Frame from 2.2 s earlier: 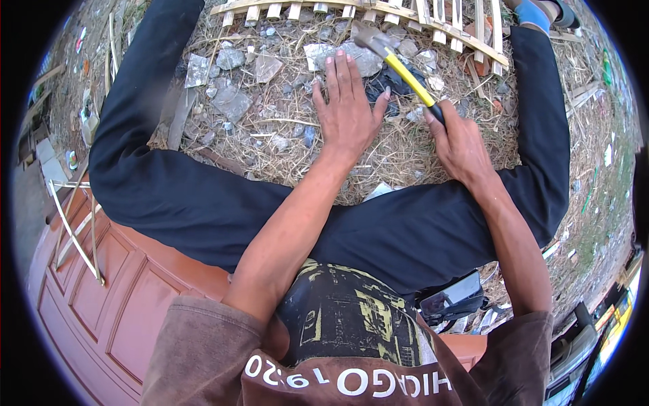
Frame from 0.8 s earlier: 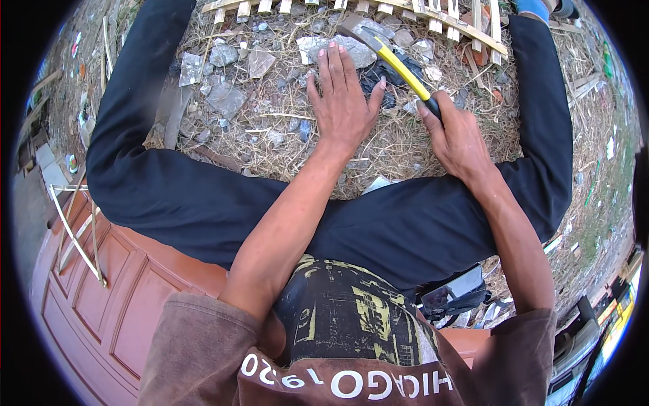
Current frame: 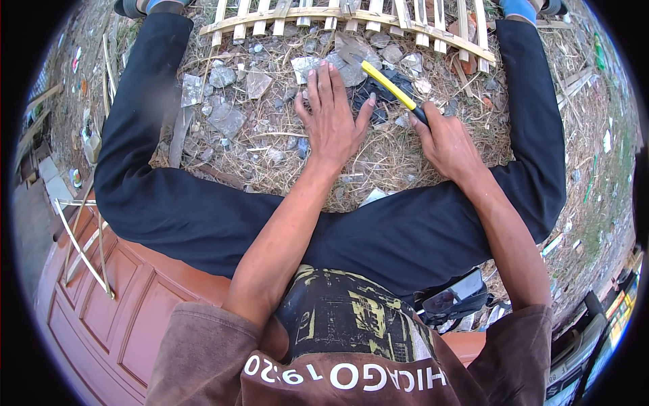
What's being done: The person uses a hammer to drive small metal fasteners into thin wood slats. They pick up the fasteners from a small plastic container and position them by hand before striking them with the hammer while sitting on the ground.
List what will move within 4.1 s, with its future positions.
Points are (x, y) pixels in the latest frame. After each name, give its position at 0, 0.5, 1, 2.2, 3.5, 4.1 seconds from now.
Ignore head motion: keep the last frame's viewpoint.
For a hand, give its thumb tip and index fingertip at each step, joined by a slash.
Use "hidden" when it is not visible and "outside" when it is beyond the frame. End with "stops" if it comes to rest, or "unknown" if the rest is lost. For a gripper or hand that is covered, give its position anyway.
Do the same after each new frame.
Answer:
left hand: (370, 102)/(330, 67) (353, 108)/(324, 76) (357, 105)/(334, 73) (362, 105)/(337, 72) stops

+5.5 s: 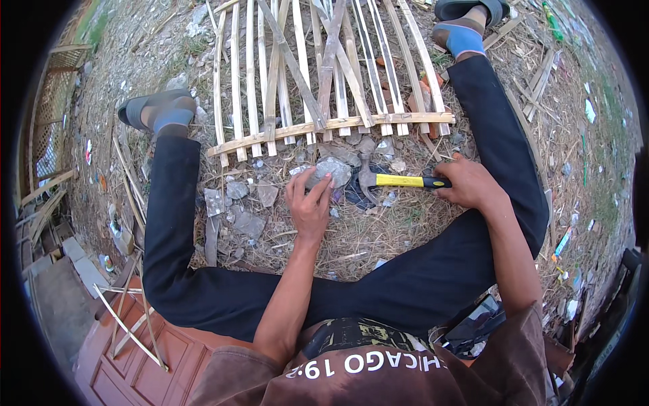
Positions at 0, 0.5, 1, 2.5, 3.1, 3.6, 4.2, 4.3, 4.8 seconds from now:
left hand: (329, 185)/(327, 176) (324, 178)/(319, 174) (327, 174)/(321, 164) (413, 162)/(423, 147) (291, 102)/(288, 118) (154, 138)/(152, 134) (149, 141)/(144, 143) (154, 147)/(147, 153) (282, 157)/(281, 154)
right hand: (440, 194)/(441, 178) (421, 171)/(422, 152) (396, 178)/(395, 163) (447, 175)/(437, 169) (539, 195)/(537, 198) (527, 203)/(527, 199) (541, 205)/(541, 201) (549, 199)/(549, 197) (375, 167)/(373, 158)

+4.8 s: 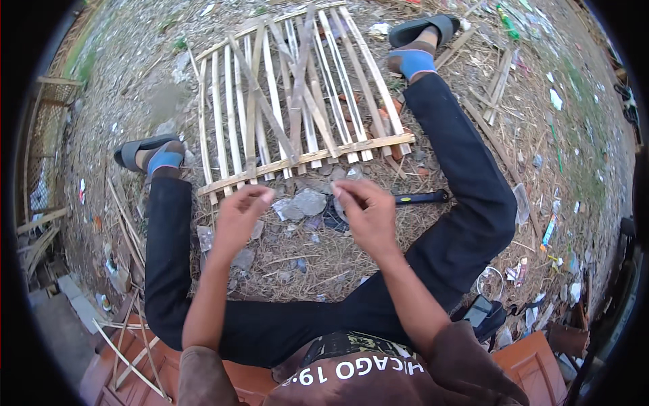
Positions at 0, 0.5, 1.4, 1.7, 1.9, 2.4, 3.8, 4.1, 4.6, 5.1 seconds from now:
left hand: (262, 193)/(262, 191) (296, 210)/(300, 203) (287, 206)/(285, 204) (289, 206)/(287, 201) (291, 208)/(289, 202) (297, 209)/(294, 204) (301, 212)/(299, 206) (301, 212)/(299, 207) (306, 221)/(298, 204) (315, 226)/(304, 207)
right hand: (341, 192)/(339, 184) (304, 215)/(301, 208) (304, 206)/(305, 200) (311, 206)/(309, 195) (306, 210)/(302, 199) (308, 204)/(308, 200) (314, 206)/(308, 203) (312, 208)/(309, 204) (313, 207)/(310, 204) (314, 203)/(310, 200)

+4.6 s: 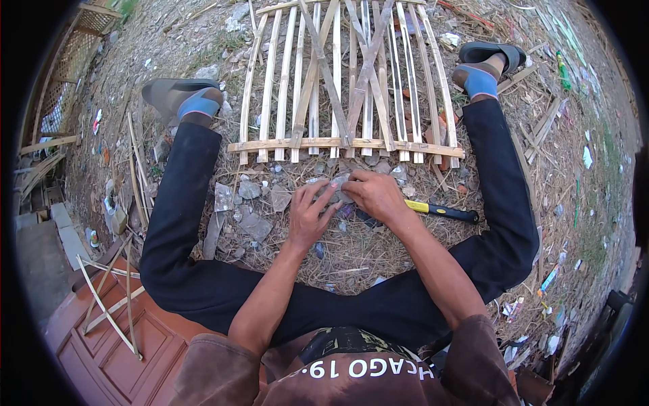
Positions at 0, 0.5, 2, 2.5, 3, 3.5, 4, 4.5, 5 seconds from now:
claw hammer with yellow and black handle: (421, 207) (421, 207) (421, 207) (421, 207) (421, 207) (421, 207) (412, 203) (426, 204) (398, 205)
left hand: (336, 206)/(334, 186) (343, 213)/(339, 190) (339, 197)/(339, 192) (338, 197)/(338, 191) (340, 202)/(337, 185) (352, 210)/(341, 185) stops
right hand: (349, 193)/(347, 189) (351, 190)/(348, 186) (354, 191)/(351, 186) (353, 194)/(351, 185) (353, 189)/(352, 184) (353, 189)/(353, 182) (401, 203)/(399, 188) (427, 213)/(431, 202) (391, 215)/(401, 212)

